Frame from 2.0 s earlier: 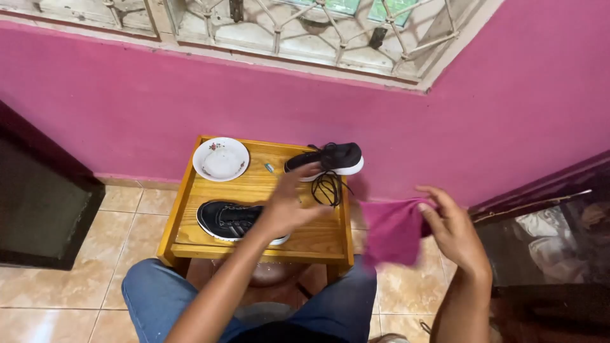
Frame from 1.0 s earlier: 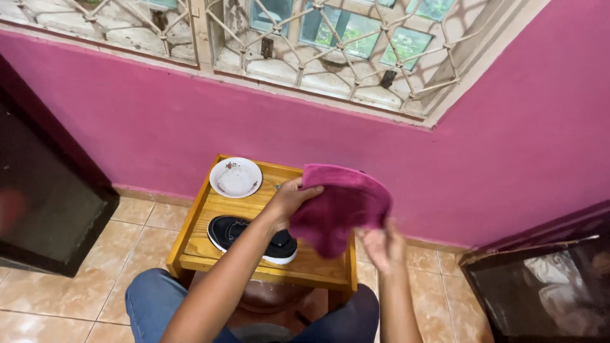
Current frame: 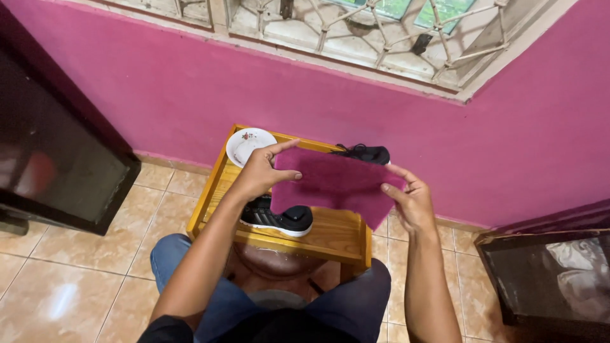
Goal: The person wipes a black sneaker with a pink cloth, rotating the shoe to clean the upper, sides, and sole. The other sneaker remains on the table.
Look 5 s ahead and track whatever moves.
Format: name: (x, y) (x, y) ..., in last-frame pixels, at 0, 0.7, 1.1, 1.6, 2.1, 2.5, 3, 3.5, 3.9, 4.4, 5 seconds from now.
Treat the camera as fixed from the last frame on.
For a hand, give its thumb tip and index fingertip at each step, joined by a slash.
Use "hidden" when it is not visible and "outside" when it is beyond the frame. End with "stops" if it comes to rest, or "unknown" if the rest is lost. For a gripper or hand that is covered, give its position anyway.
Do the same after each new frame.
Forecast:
pink cloth: (338, 186) (329, 160) (307, 186) (313, 194) (340, 206) (334, 185) (328, 199) (347, 239) (329, 208) (320, 216) (364, 206)
black sneaker with white sole: (272, 216) (272, 216) (272, 216) (272, 216) (272, 216) (272, 216) (272, 216) (272, 216) (272, 216) (267, 199) (271, 197)
left hand: (297, 175)/(297, 134) (293, 142)/(293, 141) (293, 138)/(286, 147) (333, 163)/(329, 164) (329, 169)/(337, 163) (350, 231)/(346, 203) (327, 204)/(322, 200) (287, 220)/(278, 219) (307, 203)/(305, 199) (305, 187)/(302, 197) (277, 197)/(269, 190)
right hand: (383, 188)/(392, 165) (395, 163)/(390, 168) (351, 196)/(356, 178) (329, 223)/(330, 216) (337, 178)/(333, 177) (358, 178)/(351, 145) (362, 198)/(355, 166) (361, 236)/(358, 231) (311, 208)/(328, 205) (305, 227)/(313, 219) (362, 200)/(378, 194)

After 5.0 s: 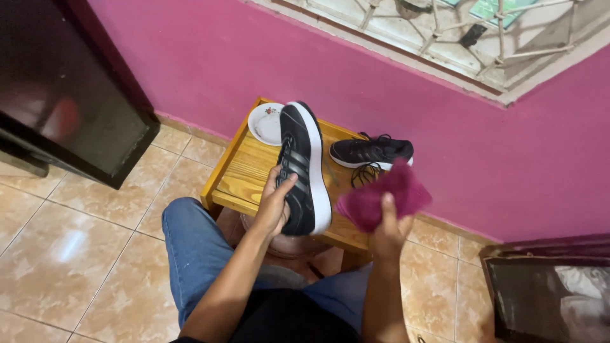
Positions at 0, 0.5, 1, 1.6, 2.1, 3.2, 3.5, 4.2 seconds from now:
pink cloth: (384, 197) (312, 234) (362, 175) (358, 207) (345, 240) (353, 180) (315, 241) (371, 190)
black sneaker with white sole: (304, 170) (275, 168) (315, 203) (341, 213) (303, 257) (362, 257) (282, 204) (326, 252)
left hand: (296, 176)/(289, 168) (292, 173)/(295, 171) (304, 183)/(302, 181) (315, 202)/(316, 196) (290, 200)/(327, 154) (311, 175)/(303, 158) (260, 159)/(268, 149) (279, 177)/(287, 163)
right hand: (384, 191)/(401, 188) (330, 249)/(315, 237) (355, 211)/(357, 210) (329, 221)/(357, 175) (337, 260)/(325, 218) (356, 193)/(357, 194) (327, 247)/(313, 219) (379, 198)/(378, 190)

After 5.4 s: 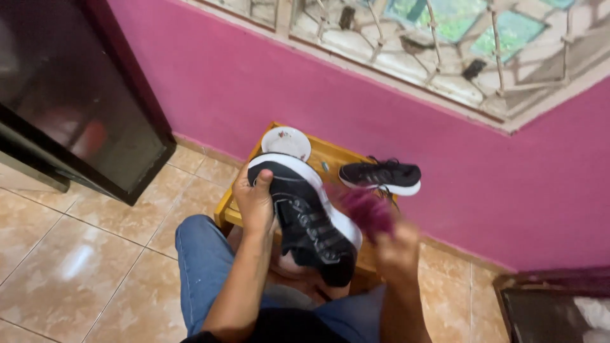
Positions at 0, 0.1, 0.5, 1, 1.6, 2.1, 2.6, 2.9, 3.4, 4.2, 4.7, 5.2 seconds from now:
pink cloth: (365, 210) (367, 199) (311, 255) (383, 192) (321, 215) (356, 221) (427, 201) (332, 203) (338, 198) (331, 246) (325, 213) (329, 196)
black sneaker with white sole: (307, 215) (313, 218) (295, 193) (320, 243) (310, 188) (326, 236) (335, 233) (330, 248) (321, 231) (291, 198) (296, 215) (310, 229)
left hand: (270, 170)/(270, 161) (308, 174)/(291, 169) (272, 165)/(267, 161) (339, 217)/(321, 178) (329, 189)/(307, 174) (352, 210)/(324, 182) (326, 185)/(309, 182) (340, 193)/(325, 186) (324, 188)/(304, 173) (264, 169)/(258, 161) (253, 165)/(259, 169) (276, 183)/(274, 173)
right hand: (366, 221)/(364, 219) (350, 215)/(359, 210) (328, 264)/(314, 255) (383, 214)/(395, 206) (318, 225)/(330, 191) (366, 243)/(346, 203) (466, 207)/(445, 186) (335, 220)/(344, 190) (314, 213)/(331, 180) (346, 255)/(338, 235) (336, 230)/(330, 218) (335, 217)/(330, 195)

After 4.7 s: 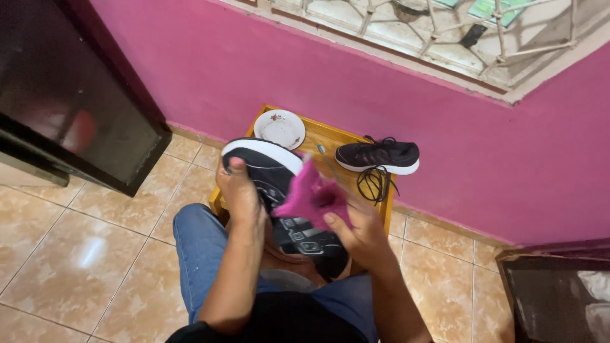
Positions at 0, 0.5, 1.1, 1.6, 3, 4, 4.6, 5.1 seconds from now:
pink cloth: (313, 198) (314, 180) (317, 186) (389, 196) (395, 158) (334, 212) (352, 183) (350, 190)
black sneaker with white sole: (282, 202) (296, 215) (289, 210) (258, 190) (351, 228) (342, 170) (319, 166) (326, 169)
left hand: (232, 152)/(242, 156) (255, 170)/(257, 159) (239, 165)/(246, 159) (178, 163)/(198, 150) (323, 277)/(327, 208) (338, 236)/(311, 171) (314, 222)/(290, 165) (329, 237)/(295, 170)
right hand: (325, 215)/(319, 203) (322, 202)/(316, 180) (324, 210)/(316, 183) (403, 203)/(401, 188) (393, 183)/(400, 164) (347, 223)/(346, 215) (366, 192)/(367, 187) (368, 206)/(363, 210)

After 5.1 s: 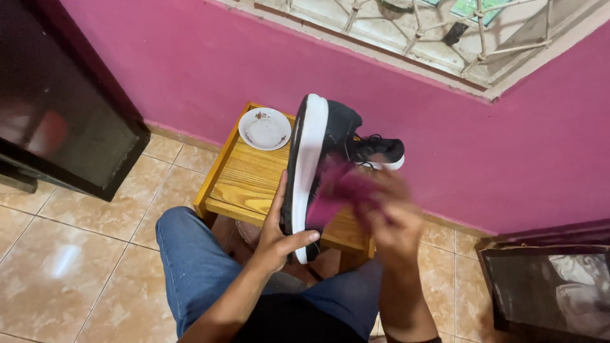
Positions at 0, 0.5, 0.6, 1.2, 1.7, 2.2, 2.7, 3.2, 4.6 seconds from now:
pink cloth: (341, 191) (336, 180) (362, 141) (306, 168) (305, 211) (301, 246) (290, 203) (347, 202) (297, 204)
black sneaker with white sole: (316, 170) (289, 161) (308, 173) (308, 155) (315, 150) (293, 156) (272, 138) (263, 155) (304, 163)
left hand: (321, 238)/(284, 172) (299, 214)/(266, 163) (305, 225)/(278, 170) (294, 210)/(279, 174) (282, 210)/(319, 194) (278, 189)/(296, 193) (271, 169)/(282, 165) (255, 166)/(279, 162) (288, 199)/(282, 173)
right hand: (360, 207)/(354, 211) (339, 186)/(344, 181) (363, 164)/(365, 150) (297, 193)/(299, 176) (308, 242)/(303, 224) (311, 263)/(298, 253) (302, 223)/(300, 211) (366, 216)/(362, 200) (308, 213)/(301, 205)

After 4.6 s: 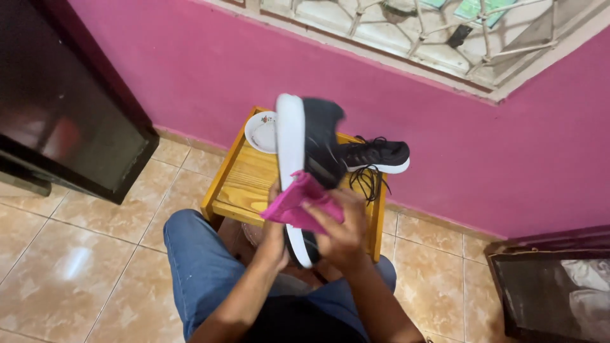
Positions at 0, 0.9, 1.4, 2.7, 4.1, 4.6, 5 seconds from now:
pink cloth: (300, 204) (374, 139) (341, 161) (355, 150) (349, 152) (355, 153) (356, 173)
black sneaker with white sole: (307, 164) (317, 189) (312, 185) (316, 200) (310, 195) (315, 199) (319, 216)
left hand: (292, 199)/(286, 175) (306, 212)/(293, 186) (304, 208)/(289, 183) (321, 224)/(298, 180) (311, 232)/(286, 187) (310, 236)/(288, 187) (297, 253)/(293, 198)
right hand: (312, 213)/(304, 205) (358, 165)/(362, 155) (350, 178)/(343, 162) (352, 157)/(361, 144) (347, 150)/(354, 138) (350, 148)/(353, 142) (351, 168)/(343, 157)

